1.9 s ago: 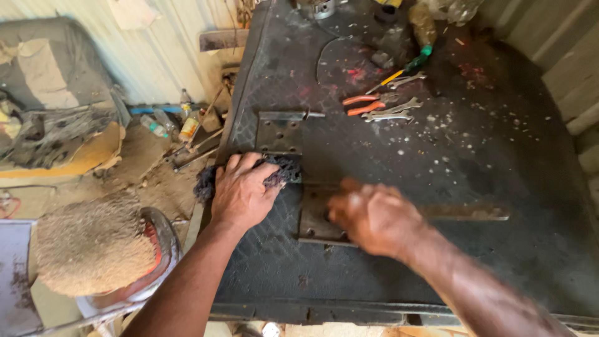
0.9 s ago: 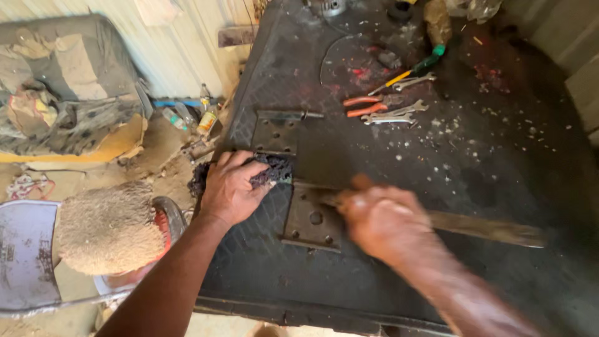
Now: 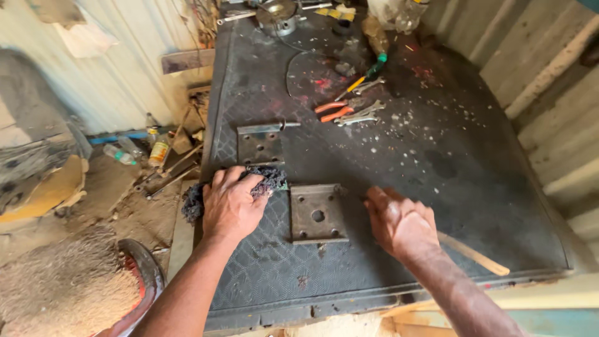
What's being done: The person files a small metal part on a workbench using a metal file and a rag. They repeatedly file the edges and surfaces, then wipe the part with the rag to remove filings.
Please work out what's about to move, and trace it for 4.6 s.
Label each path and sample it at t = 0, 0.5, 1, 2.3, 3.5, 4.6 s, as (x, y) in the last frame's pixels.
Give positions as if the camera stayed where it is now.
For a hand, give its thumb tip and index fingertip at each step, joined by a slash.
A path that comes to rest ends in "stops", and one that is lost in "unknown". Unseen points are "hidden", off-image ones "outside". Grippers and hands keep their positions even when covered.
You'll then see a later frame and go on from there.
long flat metal file blade: (435, 235) (431, 227) (408, 218) (405, 204) (403, 192) (381, 238)
square metal bracket with holes: (317, 214) (325, 211) (323, 207) (321, 206) stops
left hand: (267, 196)/(260, 181) (271, 194)/(265, 180) (267, 200)/(270, 180) (267, 200)/(271, 180) (273, 191)/(272, 177) (268, 191)/(267, 176)
right hand: (370, 205)/(372, 198) (359, 198)/(365, 197) (348, 198)/(350, 193) (340, 198)/(347, 200) (323, 202)/(332, 197) (360, 213)/(358, 218)

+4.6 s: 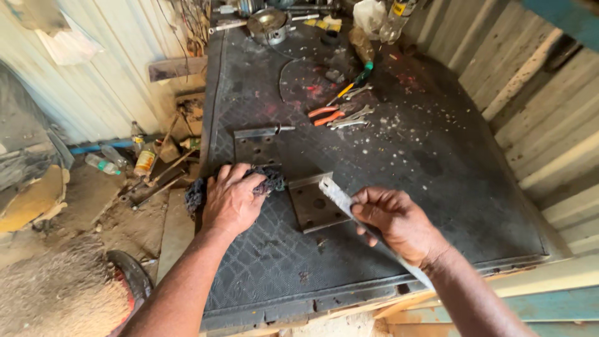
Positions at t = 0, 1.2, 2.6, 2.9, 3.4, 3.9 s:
long flat metal file blade: (376, 234) (381, 243) (419, 240) (409, 240) (385, 247) (363, 264)
dark stringy rag: (243, 183) (235, 188) (276, 148) (257, 163) (263, 189) (271, 202)
square metal bracket with holes: (318, 203) (303, 208) (312, 194) (305, 197) (315, 205) (321, 206)
left hand: (264, 194)/(263, 179) (252, 197)/(247, 180) (284, 153)/(268, 155) (268, 160)/(255, 161) (279, 189)/(261, 187) (290, 196)/(269, 202)
right hand: (355, 210)/(353, 215) (368, 213)/(353, 219) (413, 202)/(397, 201) (408, 207)/(394, 207) (371, 215)/(367, 209) (332, 237)/(327, 223)

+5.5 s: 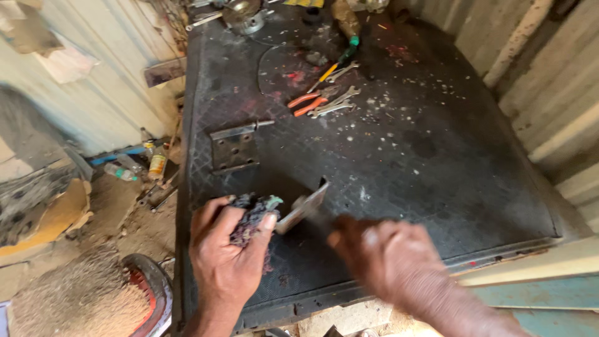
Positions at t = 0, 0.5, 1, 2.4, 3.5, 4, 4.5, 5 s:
long flat metal file blade: (384, 262) (391, 240) (391, 228) (388, 237) (410, 174) (399, 203) (394, 185) (399, 214)
dark stringy rag: (251, 215) (249, 218) (246, 214) (268, 160) (310, 122) (303, 121) (307, 120) (296, 126)
square metal bracket with holes: (304, 208) (301, 209) (299, 209) (304, 192) (320, 175) (315, 171) stops
left hand: (271, 218)/(254, 213) (271, 221)/(253, 216) (267, 214)/(249, 209) (287, 145)/(263, 139) (333, 111)/(317, 110) (325, 110)/(312, 112) (332, 110)/(318, 105) (314, 111)/(296, 113)
right hand: (378, 243)/(333, 228) (384, 240)/(352, 217) (344, 208)/(345, 203) (344, 229)/(340, 210) (347, 172)/(352, 170) (343, 189)/(345, 186) (340, 185)/(346, 183) (343, 213)/(348, 212)

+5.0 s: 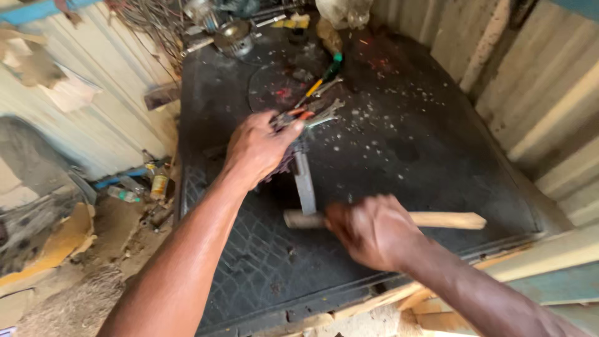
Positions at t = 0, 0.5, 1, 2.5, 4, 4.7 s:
long flat metal file blade: (386, 219) (390, 239) (375, 247) (356, 236) (355, 206) (376, 244)
dark stringy rag: (284, 140) (214, 213) (217, 213) (219, 210) (220, 210) (225, 210)
square metal bracket with holes: (304, 183) (274, 204) (275, 206) (273, 207) (273, 209) (279, 206)
left hand: (300, 125)/(284, 128) (214, 198)/(216, 212) (215, 199)/(217, 205) (217, 199)/(209, 199) (218, 201)/(209, 200) (222, 201)/(214, 200)
right hand: (332, 221)/(338, 220) (345, 222)/(335, 203) (336, 228)/(318, 214) (333, 216)/(328, 194) (299, 198)/(293, 184) (314, 235)/(304, 215)

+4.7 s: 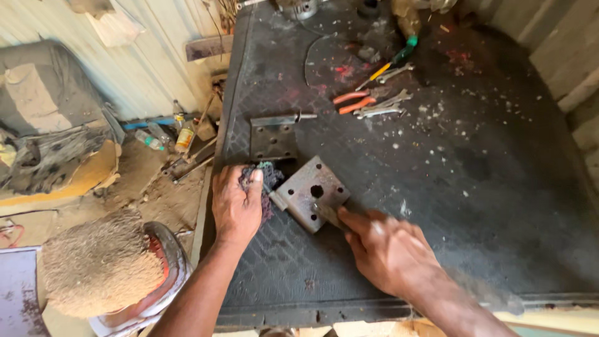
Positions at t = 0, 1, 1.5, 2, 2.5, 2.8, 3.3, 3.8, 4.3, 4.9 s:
long flat metal file blade: (416, 257) (402, 237) (401, 257) (388, 242) (391, 244) (391, 251) (392, 226) (403, 244) (484, 298) outside
dark stringy rag: (259, 183) (260, 185) (262, 183) (260, 184) (257, 183) (258, 184) (254, 184) (249, 185) (202, 165) (413, 259)
left hand: (258, 174)/(249, 171) (261, 172)/(254, 171) (261, 171)/(253, 170) (258, 171)/(253, 173) (256, 172)/(250, 171) (256, 172)/(250, 172) (255, 173)/(248, 172) (244, 173)/(241, 171) (182, 139)/(195, 153) (423, 265)/(418, 246)
right hand: (350, 232)/(342, 207) (338, 221)/(325, 198) (330, 236)/(321, 199) (314, 218)/(307, 204) (335, 210)/(325, 184) (334, 218)/(318, 190) (334, 199)/(330, 175) (374, 224)/(379, 212) (467, 270)/(461, 263) (593, 335)/(574, 313)

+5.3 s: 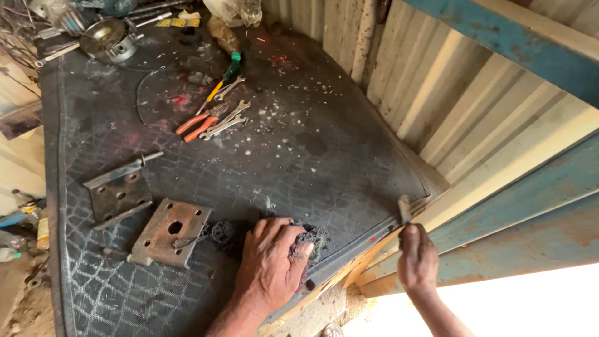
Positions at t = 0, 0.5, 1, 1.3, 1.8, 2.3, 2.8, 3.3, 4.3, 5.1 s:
long flat metal file blade: (410, 245) (412, 260) (438, 264) (422, 249) (414, 247) (439, 272) (437, 259) (452, 254) hidden hidden
dark stringy rag: (305, 243) (308, 244) (307, 245) (308, 244) (308, 244) (308, 244) (312, 244) (311, 244) (318, 243) (321, 244)
left hand: (309, 243)/(301, 229) (312, 244)/(303, 232) (311, 243)/(301, 231) (312, 242)/(302, 231) (313, 245)/(303, 233) (312, 243)/(302, 232) (314, 243)/(304, 233) (313, 243)/(304, 233) (321, 243)/(311, 231) (325, 246)/(314, 237)
right hand: (413, 226)/(402, 240) (409, 250)/(410, 254) (435, 258)/(431, 245) (429, 238)/(425, 242) (416, 233)/(413, 243) (427, 272)/(436, 261) (430, 253)/(432, 244) (449, 252)/(452, 245) unknown

